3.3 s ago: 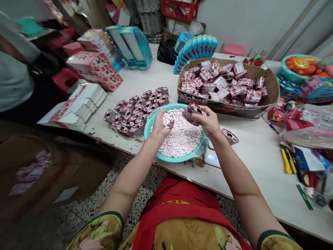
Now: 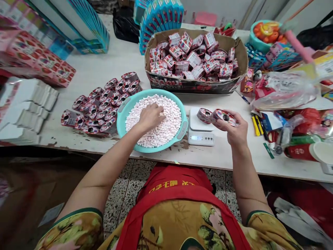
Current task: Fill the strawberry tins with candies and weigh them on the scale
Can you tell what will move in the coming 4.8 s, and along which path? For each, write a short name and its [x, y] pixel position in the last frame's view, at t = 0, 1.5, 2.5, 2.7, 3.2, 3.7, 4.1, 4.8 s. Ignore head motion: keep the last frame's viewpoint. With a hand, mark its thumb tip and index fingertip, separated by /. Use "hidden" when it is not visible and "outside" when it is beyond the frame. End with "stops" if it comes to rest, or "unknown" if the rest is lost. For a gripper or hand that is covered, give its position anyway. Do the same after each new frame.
strawberry candy tin: [225, 119] [166, 110] [226, 130] [215, 122] [212, 119] [208, 115] [207, 109] [205, 97]
strawberry candy tin: [205, 115] [205, 115] [205, 115] [209, 98] [172, 101] [168, 103] [196, 111] [214, 120]
left hand: [165, 115]/[164, 114] [158, 93]/[157, 96] [204, 118]/[212, 113] [208, 105]/[206, 98] [162, 91]/[169, 92] [158, 91]/[160, 91] [164, 103]/[165, 102] [203, 105]/[204, 93]
right hand: [215, 121]/[221, 111] [164, 117]/[172, 108] [218, 133]/[227, 127] [208, 124]/[216, 119] [170, 103]/[174, 91] [164, 113]/[169, 98] [189, 123]/[193, 108] [208, 124]/[214, 117]

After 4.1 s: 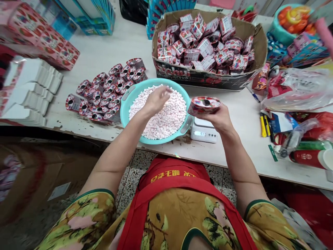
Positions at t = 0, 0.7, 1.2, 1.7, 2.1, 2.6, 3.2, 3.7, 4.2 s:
strawberry candy tin: [216, 104] [215, 91] [185, 96] [175, 100] [208, 112] [240, 141] [243, 139] [241, 140] [233, 134]
strawberry candy tin: [204, 106] [220, 117] [216, 111] stops
left hand: [169, 94]/[171, 94] [211, 100]/[214, 87] [177, 81]/[182, 88] [169, 87]/[170, 86] [176, 97]/[170, 100] [211, 108]/[214, 111] [213, 101]/[218, 102] [167, 112]/[166, 111] [207, 112]/[211, 106]
right hand: [195, 118]/[200, 102] [213, 120]/[220, 114] [180, 102]/[185, 87] [173, 109]/[183, 96] [198, 120]/[206, 108] [231, 142]/[238, 139] [232, 141]/[239, 137] [232, 141]/[240, 138] [225, 136]/[232, 132]

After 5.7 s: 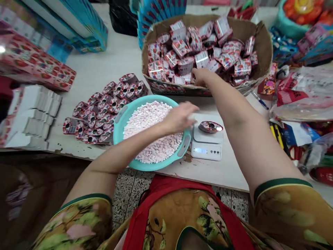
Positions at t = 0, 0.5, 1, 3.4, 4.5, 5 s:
strawberry candy tin: [210, 128] [132, 57] [116, 74] [115, 77] stops
strawberry candy tin: hidden [260, 79] [232, 131] hidden [163, 124] [168, 125]
left hand: [197, 123]/[200, 114] [139, 64]/[134, 52] [120, 72]/[116, 66] [141, 91]/[145, 110] [151, 89]/[149, 109] [163, 125]/[163, 124]
right hand: [193, 81]/[200, 79] [254, 85]/[278, 66] [226, 131]/[230, 123] unknown

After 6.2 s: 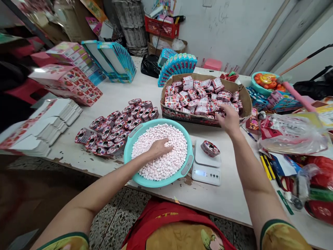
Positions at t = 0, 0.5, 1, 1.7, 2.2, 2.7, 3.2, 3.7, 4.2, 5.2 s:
strawberry candy tin: hidden [216, 101] [179, 140] [165, 141] [166, 142] [164, 143] [165, 146] [216, 152] [241, 178] [163, 138]
left hand: [172, 147]/[169, 143] [157, 129]/[159, 132] [151, 119]/[153, 127] [157, 115]/[154, 124] [159, 115]/[158, 124] [162, 115]/[162, 125] [149, 114]/[151, 122] [157, 143]/[161, 143] [161, 141]/[164, 140] [158, 129]/[162, 129]
right hand: [216, 115]/[216, 107] [211, 106]/[212, 98] [175, 141]/[177, 131] [158, 146]/[159, 137] [158, 146]/[160, 137] [157, 147]/[161, 143] [159, 149]/[162, 138] [207, 152]/[209, 140] [237, 175]/[242, 168] [186, 143]/[189, 132]

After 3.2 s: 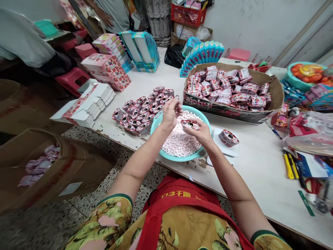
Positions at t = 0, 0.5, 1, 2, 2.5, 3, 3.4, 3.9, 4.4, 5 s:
strawberry candy tin: [228, 138] [228, 138] [228, 138] [228, 138] [228, 138] [228, 138] [228, 138] [203, 118] [197, 125] [202, 129]
strawberry candy tin: [190, 126] [239, 136] [260, 169] [185, 121] [178, 127] [198, 132] [264, 145] [245, 143] [230, 142] [230, 142]
left hand: [179, 97]/[179, 104] [179, 127]/[183, 127] [182, 126]/[185, 126] [181, 114]/[185, 114] [177, 120]/[179, 119] [188, 114]/[186, 116] [218, 134]/[225, 127] [201, 111]/[202, 110] [196, 109]/[196, 113] [203, 105]/[198, 113]
right hand: [184, 128]/[186, 121] [229, 136]/[232, 127] [256, 165]/[262, 160] [209, 126]/[212, 118] [178, 131]/[182, 126] [191, 140]/[193, 130] [250, 145]/[259, 144] unknown

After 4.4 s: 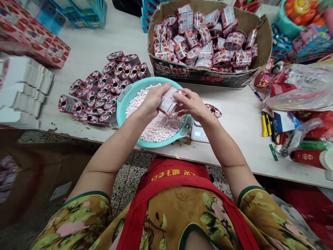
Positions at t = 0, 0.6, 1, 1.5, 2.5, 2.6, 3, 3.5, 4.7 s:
strawberry candy tin: [170, 101] [177, 105] [174, 104] [226, 113] [233, 131] [233, 131] [233, 131] [235, 133] [212, 110]
strawberry candy tin: [213, 111] [213, 111] [213, 111] [213, 111] [213, 111] [213, 111] [213, 111] [213, 111] [97, 70]
left hand: [167, 79]/[169, 84] [174, 71]/[169, 84] [163, 57]/[165, 80] [166, 91]/[166, 91] [214, 113]/[215, 110] [212, 113]/[214, 111] [212, 113]/[214, 111] [214, 95]/[209, 99] [102, 64]/[93, 65]
right hand: [176, 93]/[177, 90] [173, 114]/[174, 103] [167, 111]/[171, 103] [213, 117]/[219, 108] [223, 132]/[227, 126] [223, 133]/[228, 127] [223, 133]/[229, 127] [225, 134]/[230, 129] [227, 79]/[232, 72]

